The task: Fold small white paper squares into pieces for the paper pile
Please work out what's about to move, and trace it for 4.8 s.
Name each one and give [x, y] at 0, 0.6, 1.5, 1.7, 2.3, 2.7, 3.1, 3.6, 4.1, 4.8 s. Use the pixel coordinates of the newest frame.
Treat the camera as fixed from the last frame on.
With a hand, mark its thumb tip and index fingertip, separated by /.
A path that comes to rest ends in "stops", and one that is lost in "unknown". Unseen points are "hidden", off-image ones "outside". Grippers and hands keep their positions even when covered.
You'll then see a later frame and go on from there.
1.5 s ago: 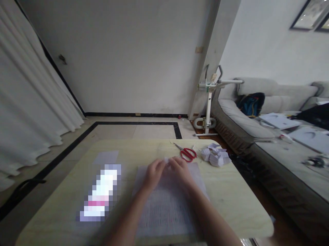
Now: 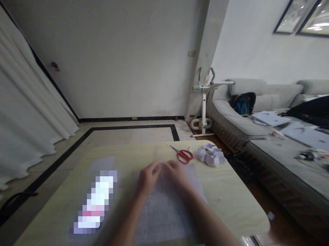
left hand: [162, 167]/[161, 161] [165, 167]/[165, 162] [161, 165]/[162, 160] [160, 165]/[162, 160] [162, 169]/[163, 161] [158, 168]/[161, 163] [157, 166]/[160, 165] [162, 165]/[159, 160] [160, 164]/[161, 166] [163, 167]/[162, 173]
right hand: [164, 163]/[163, 169] [164, 164]/[164, 164] [165, 163]/[164, 163] [164, 164]/[161, 161] [166, 166]/[163, 165] [164, 167]/[161, 165] [164, 167]/[162, 167] [164, 165]/[164, 160] [164, 164]/[162, 168] [165, 163]/[164, 166]

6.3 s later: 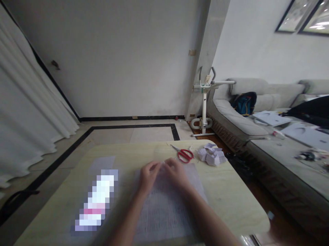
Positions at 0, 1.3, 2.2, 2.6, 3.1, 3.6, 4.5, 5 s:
right hand: [164, 164]/[164, 167] [164, 163]/[164, 166] [164, 162]/[164, 164] [162, 164]/[162, 169] [161, 168]/[164, 174] [165, 162]/[165, 166] stops

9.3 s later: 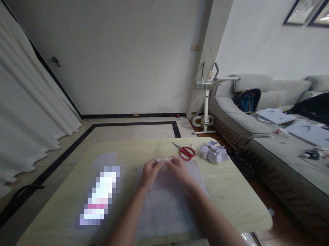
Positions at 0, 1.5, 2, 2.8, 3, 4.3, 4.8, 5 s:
left hand: [164, 161]/[162, 166] [161, 160]/[162, 166] [164, 162]/[164, 166] [164, 162]/[166, 168] [163, 161]/[165, 164] [163, 161]/[163, 160] [166, 165]/[166, 157] [166, 165]/[167, 158]
right hand: [166, 161]/[165, 164] [170, 159]/[172, 165] [166, 162]/[165, 164] stops

